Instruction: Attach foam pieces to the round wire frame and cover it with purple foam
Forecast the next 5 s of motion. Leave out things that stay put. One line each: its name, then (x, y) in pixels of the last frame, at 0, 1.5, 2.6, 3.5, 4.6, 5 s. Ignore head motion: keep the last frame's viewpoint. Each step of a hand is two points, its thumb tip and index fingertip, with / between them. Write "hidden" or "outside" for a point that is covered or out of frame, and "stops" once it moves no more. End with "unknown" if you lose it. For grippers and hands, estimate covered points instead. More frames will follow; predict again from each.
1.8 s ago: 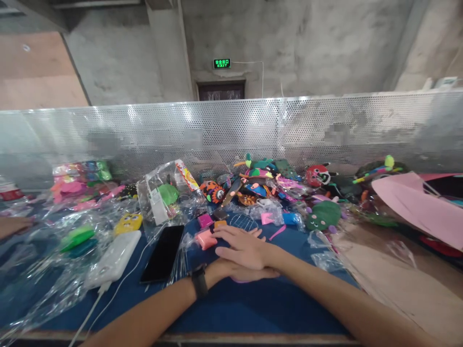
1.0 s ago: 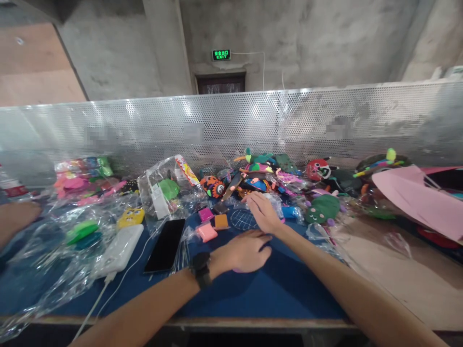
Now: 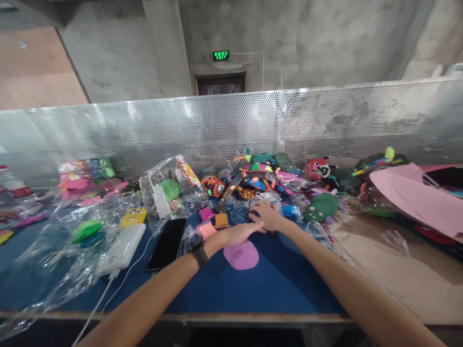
left hand: (265, 226)/(272, 234) (266, 221)/(273, 232) (241, 237)/(245, 237) (239, 238)/(244, 231) (244, 239)/(243, 245) (245, 234)/(251, 240)

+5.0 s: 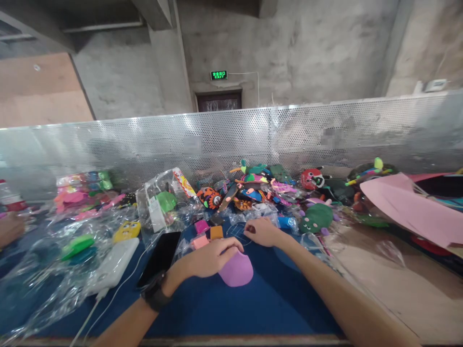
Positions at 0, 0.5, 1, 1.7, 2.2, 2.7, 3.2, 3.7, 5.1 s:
round purple foam sheet: (236, 269) (240, 236) (236, 230) (241, 235) stops
round wire frame: (239, 232) (244, 247) stops
left hand: (237, 247)/(245, 253) (244, 219)/(237, 231) (232, 201)/(232, 221) (231, 205)/(233, 223) (232, 207)/(236, 224) (235, 209)/(234, 226) (240, 211)/(235, 229) (235, 210)/(234, 227) (234, 208)/(232, 227)
right hand: (247, 232)/(247, 233) (247, 208)/(251, 233) (237, 219)/(250, 231) (239, 219)/(246, 231) (240, 216)/(251, 230) (241, 214)/(249, 232) (240, 219)/(248, 233) (241, 218)/(249, 232) (236, 229)/(243, 238)

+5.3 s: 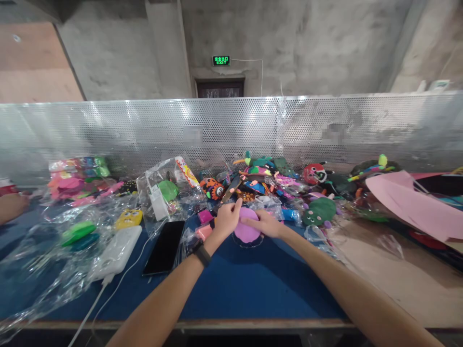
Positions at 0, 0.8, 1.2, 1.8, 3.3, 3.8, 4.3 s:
right hand: (242, 222)/(247, 230) (243, 217)/(249, 227) (245, 214)/(250, 226) (245, 214)/(251, 225) (246, 212)/(255, 223) (248, 207)/(256, 223) (244, 215)/(256, 228)

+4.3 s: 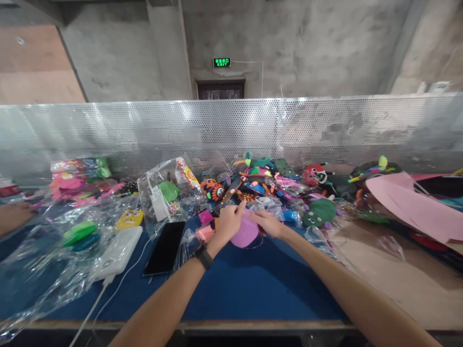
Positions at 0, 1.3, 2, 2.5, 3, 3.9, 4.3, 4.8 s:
round purple foam sheet: (245, 229) (248, 220) stops
left hand: (245, 202)/(241, 220) (240, 199)/(241, 215) (246, 201)/(238, 218) (252, 213)/(248, 220) (252, 219)/(251, 217) (247, 212)/(247, 213) (248, 212)/(249, 214) (250, 221)/(251, 218)
right hand: (245, 216)/(256, 229) (245, 215)/(247, 223) (250, 206)/(251, 219) (251, 207)/(251, 218) (252, 210)/(250, 217) (250, 218)/(252, 226) (249, 217)/(251, 224) (251, 214)/(254, 222)

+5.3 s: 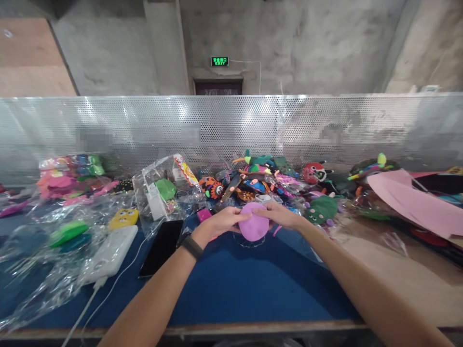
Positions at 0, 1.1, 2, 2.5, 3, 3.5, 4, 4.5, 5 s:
left hand: (253, 215)/(255, 218) (254, 216)/(253, 219) (250, 209)/(248, 216) (248, 204)/(245, 213) (249, 206)/(247, 212) (250, 209)/(249, 214) (251, 214)/(249, 216) (252, 217)/(253, 217) (252, 215)/(249, 220)
right hand: (254, 212)/(255, 222) (254, 211)/(255, 223) (255, 207)/(253, 219) (254, 208)/(254, 219) (255, 206)/(253, 216) (254, 209)/(253, 219) (255, 210)/(256, 219) (253, 218)/(256, 225) (253, 221)/(256, 227)

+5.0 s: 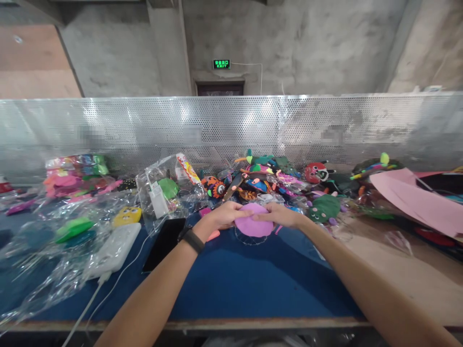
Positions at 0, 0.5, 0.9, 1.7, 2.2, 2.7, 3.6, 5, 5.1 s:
right hand: (255, 218)/(258, 225) (255, 215)/(258, 224) (255, 212)/(256, 221) (256, 208)/(260, 219) (255, 211)/(258, 224) (256, 207)/(255, 220) (252, 204)/(255, 219) stops

